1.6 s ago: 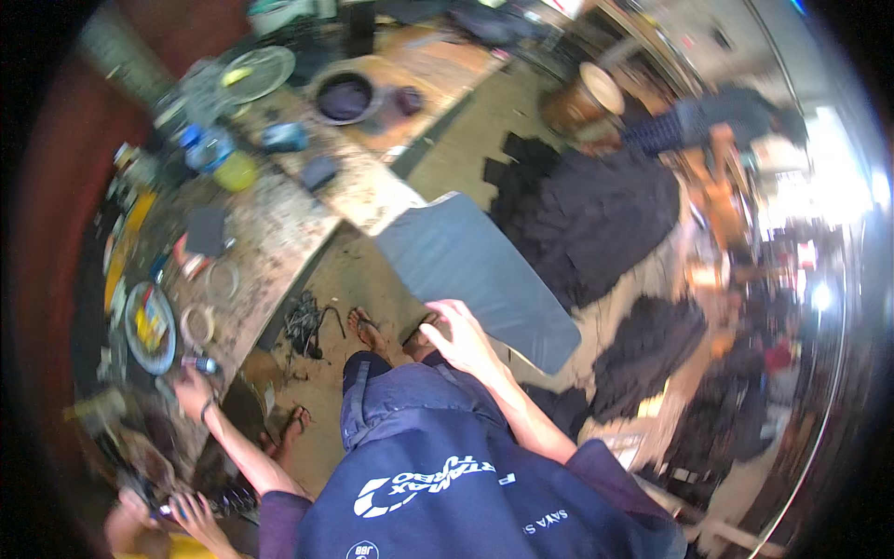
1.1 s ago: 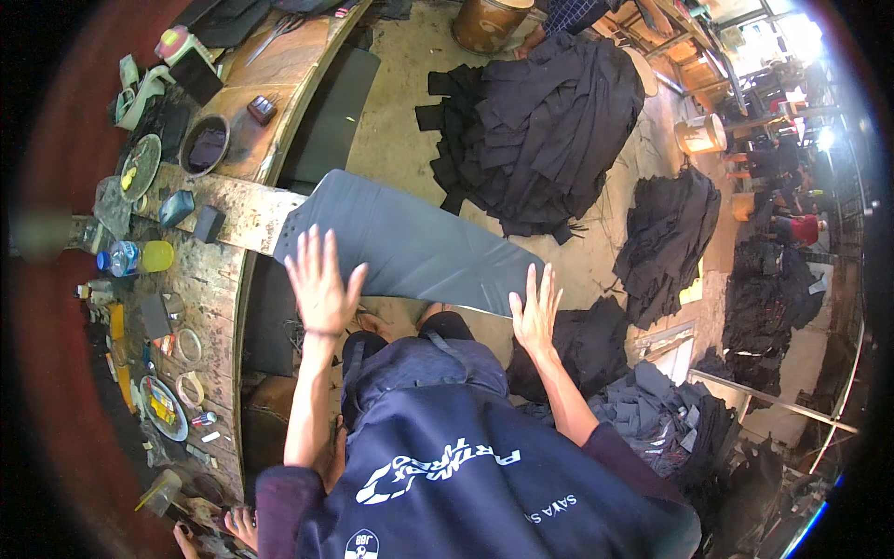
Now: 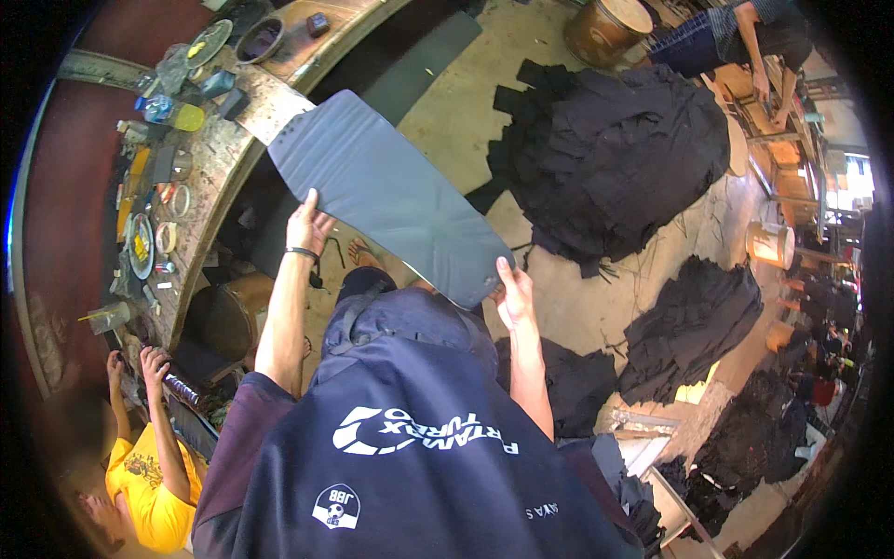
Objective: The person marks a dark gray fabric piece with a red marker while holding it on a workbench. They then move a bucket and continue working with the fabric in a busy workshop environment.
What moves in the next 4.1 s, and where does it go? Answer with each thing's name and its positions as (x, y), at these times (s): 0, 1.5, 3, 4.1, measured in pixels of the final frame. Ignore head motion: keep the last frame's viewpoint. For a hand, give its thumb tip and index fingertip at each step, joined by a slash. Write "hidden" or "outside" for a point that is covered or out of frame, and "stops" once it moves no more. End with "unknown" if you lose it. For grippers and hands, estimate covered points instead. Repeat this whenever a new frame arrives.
brown drum with dark stained lid: (226, 320) (226, 320) (226, 320) (264, 333)
left hand: (313, 190)/(321, 195) (282, 152)/(275, 150) (448, 101)/(451, 87) (458, 53)/(473, 41)
right hand: (500, 261)/(491, 258) (502, 222)/(512, 231) (274, 279)/(273, 279) (254, 323)/(242, 326)

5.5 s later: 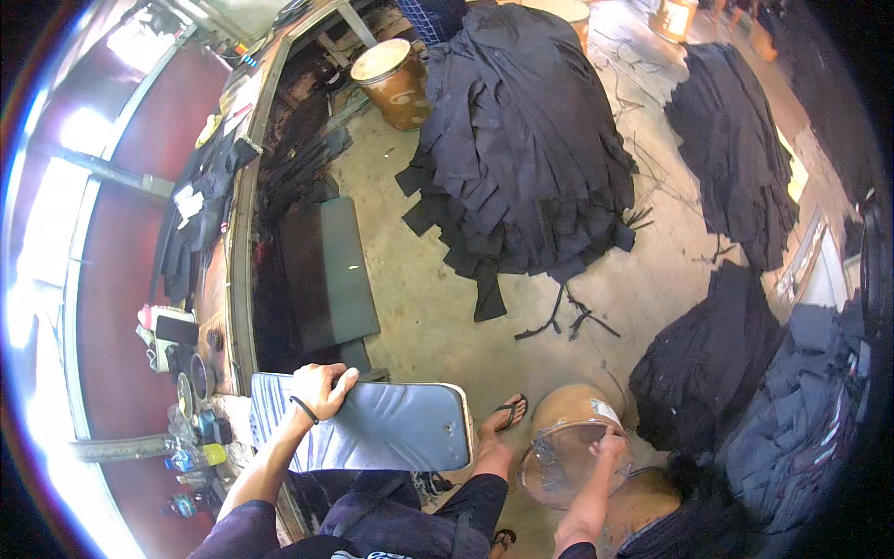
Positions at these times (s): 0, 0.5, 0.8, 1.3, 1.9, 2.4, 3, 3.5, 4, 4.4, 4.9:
brown drum with dark stained lid: (576, 447) (584, 431) (581, 435) (580, 431) (577, 433) (573, 409) (522, 387) (478, 366) (469, 355) (421, 452) (383, 472)
left hand: (355, 372)/(341, 385) (365, 364)/(352, 371) (367, 357)/(355, 367) (365, 363)/(353, 373) (351, 370)/(339, 379) (364, 366)/(351, 373) (454, 497)/(459, 497) (472, 402)/(459, 399) (444, 412)/(446, 410) (387, 514)/(395, 510) (354, 531)/(364, 533)
right hand: (608, 429)/(607, 438) (531, 456)/(539, 456) (522, 453)/(532, 450) (588, 441)/(602, 435) (620, 422)/(637, 418) (589, 379)/(599, 372) (513, 356)/(519, 342) (459, 375)/(447, 363) (494, 325)/(502, 316) (399, 429)/(403, 418) (404, 492)/(396, 472)

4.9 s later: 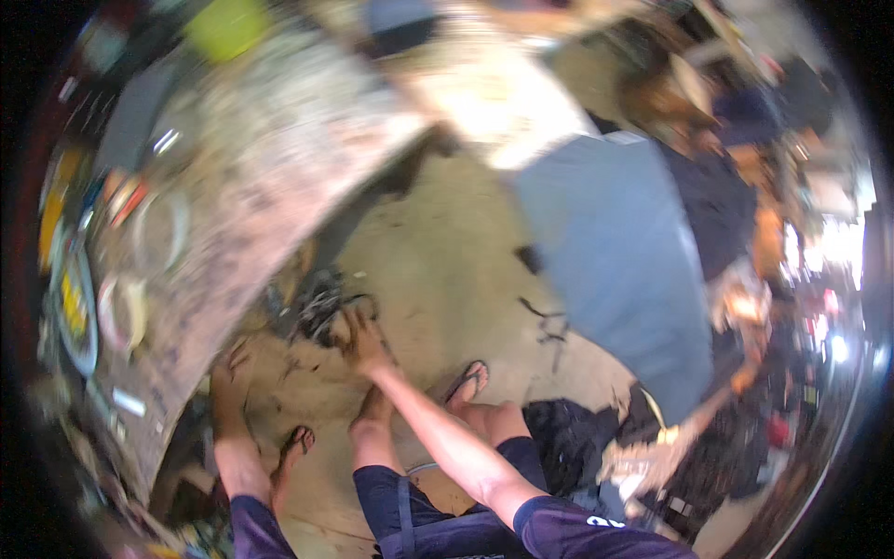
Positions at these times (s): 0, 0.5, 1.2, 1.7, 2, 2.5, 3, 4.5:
brown drum with dark stained lid: (300, 277) (233, 252) stops
brown drum with light tan lid: (740, 222) (740, 222) (740, 222) (740, 222) (738, 224) (781, 305) (746, 397) (512, 397)
left hand: (199, 321)/(203, 328) (464, 415)/(454, 417) (691, 305)/(681, 304) (725, 228)/(715, 229) (724, 219)/(713, 218) (756, 321)/(748, 312) (704, 433)/(692, 432) (531, 406)/(516, 407)
right hand: (339, 339)/(347, 306) (585, 443)/(579, 444) (712, 348)/(708, 349) (742, 215)/(743, 214) (741, 216)/(742, 213) (801, 283)/(800, 278) (764, 327)/(759, 315) (626, 309)/(621, 302)

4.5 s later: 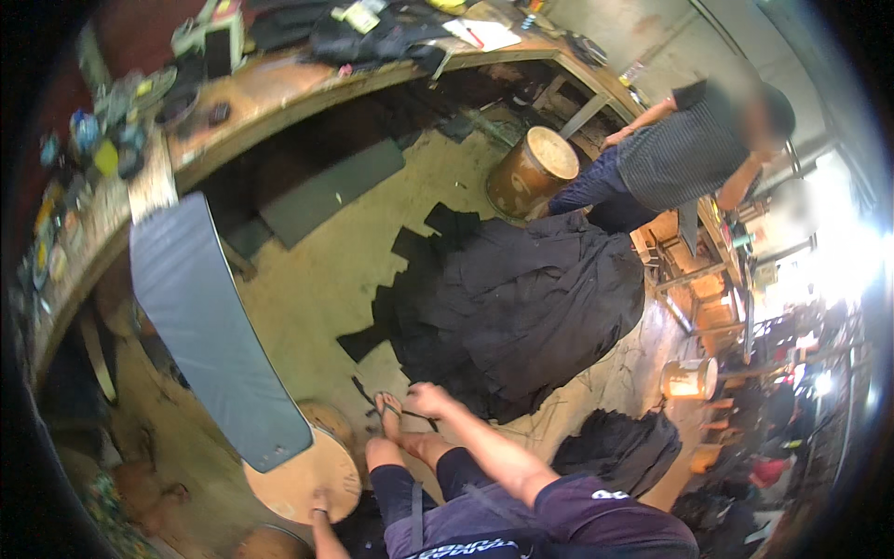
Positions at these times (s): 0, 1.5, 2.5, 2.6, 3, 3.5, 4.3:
brown drum with light tan lid: (303, 468) (304, 502) (304, 502) (304, 502) (304, 502) (296, 492) (317, 537)
left hand: (321, 482)/(313, 482) (218, 226)/(225, 201) (240, 190)/(244, 168) (238, 192)/(244, 165) (247, 346)/(270, 313) (246, 372)/(270, 322) (250, 367)/(273, 331)
right hand: (407, 397)/(410, 391) (280, 356)/(302, 366) (243, 384)/(280, 394) (241, 387)/(274, 396) (265, 478)/(280, 488) (279, 457)/(299, 479) (341, 549)/(339, 524)

